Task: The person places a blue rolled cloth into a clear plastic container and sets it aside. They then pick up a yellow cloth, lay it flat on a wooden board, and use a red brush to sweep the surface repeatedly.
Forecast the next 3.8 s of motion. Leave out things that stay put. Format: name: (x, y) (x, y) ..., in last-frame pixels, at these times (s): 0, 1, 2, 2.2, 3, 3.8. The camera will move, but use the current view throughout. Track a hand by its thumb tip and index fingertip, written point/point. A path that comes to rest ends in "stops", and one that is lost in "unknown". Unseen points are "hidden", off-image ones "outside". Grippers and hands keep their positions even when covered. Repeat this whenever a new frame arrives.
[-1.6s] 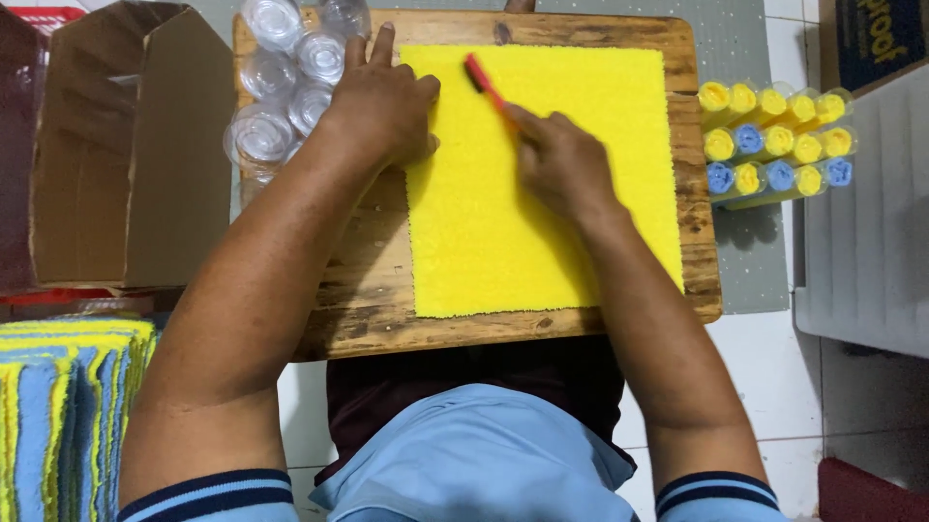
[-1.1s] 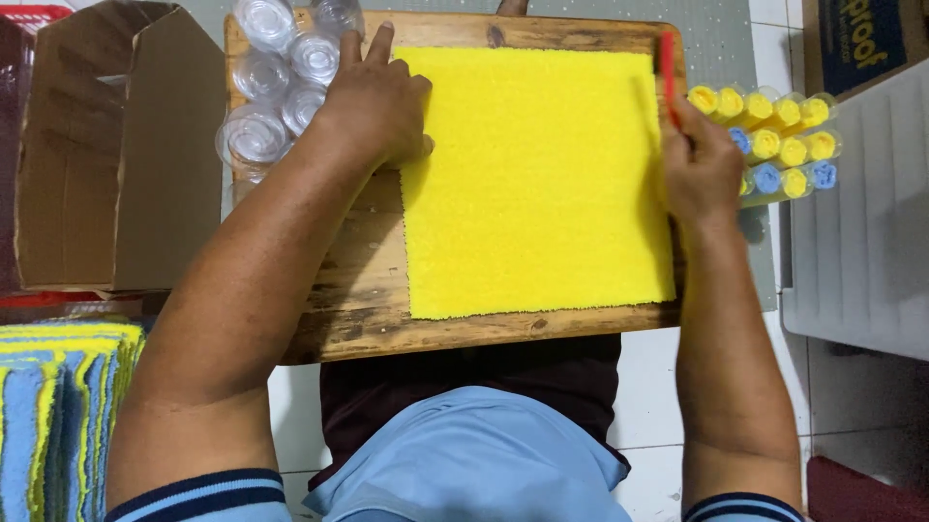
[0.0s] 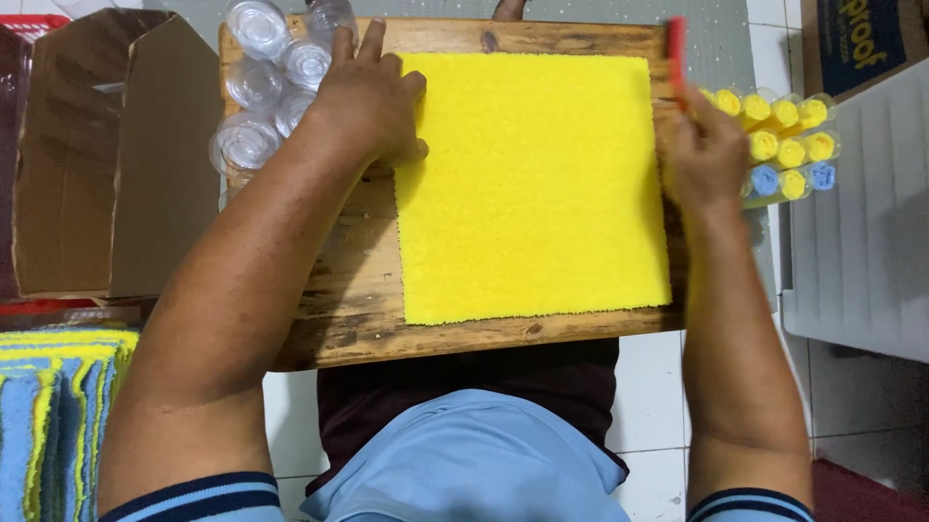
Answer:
red brush: (678, 75) (702, 93) (387, 258) (381, 269) (471, 286) (454, 7)
left hand: (412, 150)/(408, 87) (409, 152)/(406, 84) (391, 316)/(396, 298) (404, 326)/(396, 310) (458, 350)/(434, 309) (457, 356)/(429, 307)
right hand: (675, 122)/(672, 94) (703, 129)/(705, 97) (405, 331)/(399, 290) (405, 332)/(398, 305) (517, 287)/(497, 276) (486, 23)/(476, 12)

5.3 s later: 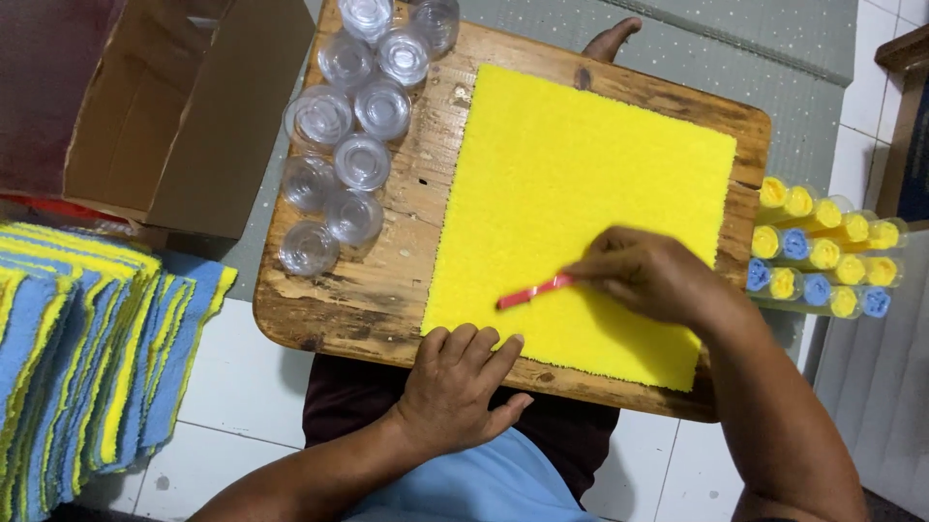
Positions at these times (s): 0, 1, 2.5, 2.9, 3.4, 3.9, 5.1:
red brush: (552, 284) (569, 279) (667, 105) (606, 321) (684, 104) (628, 313) (701, 183)
left hand: (526, 399)/(515, 336) (545, 408)/(539, 342) (571, 420)/(567, 353) (583, 421)/(577, 352) (579, 423)/(578, 359) (599, 423)/(599, 356) (609, 431)/(620, 364)
right hand: (590, 278)/(573, 276) (607, 271)/(593, 270) (697, 125)/(690, 117) (647, 315)/(627, 309) (708, 128)/(708, 111) (672, 309)/(653, 302) (731, 197)/(728, 188)

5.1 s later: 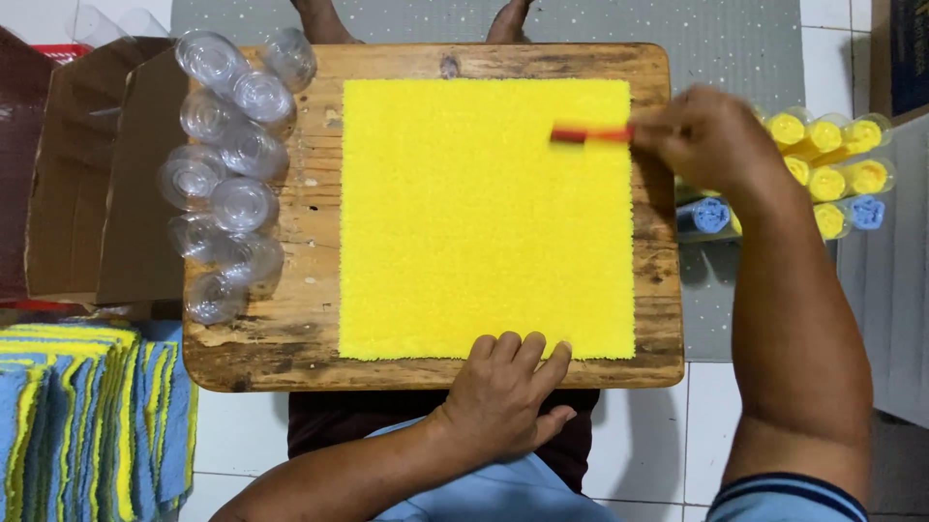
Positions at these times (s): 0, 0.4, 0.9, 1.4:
red brush: (610, 135) (609, 213) (620, 195) (631, 229)
left hand: (567, 413)/(561, 342) (578, 420)/(571, 351) (583, 410)/(582, 342) (592, 413)/(587, 344)
right hand: (643, 141)/(640, 132) (652, 206)/(647, 211) (651, 197)/(644, 193) (676, 225)/(669, 226)

